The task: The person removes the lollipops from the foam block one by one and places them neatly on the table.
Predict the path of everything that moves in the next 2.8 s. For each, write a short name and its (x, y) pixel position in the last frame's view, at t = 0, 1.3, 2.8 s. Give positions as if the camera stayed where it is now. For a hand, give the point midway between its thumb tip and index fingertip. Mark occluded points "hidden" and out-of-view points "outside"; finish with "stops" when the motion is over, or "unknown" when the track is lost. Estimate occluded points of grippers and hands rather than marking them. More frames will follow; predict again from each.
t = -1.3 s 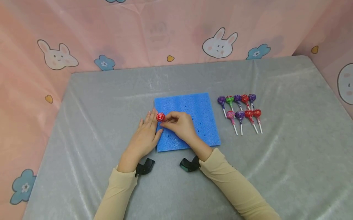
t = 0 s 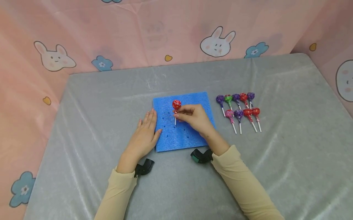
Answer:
red lollipop: (176, 107) (226, 98) (267, 93)
right hand: (180, 115) (229, 107) (266, 100)

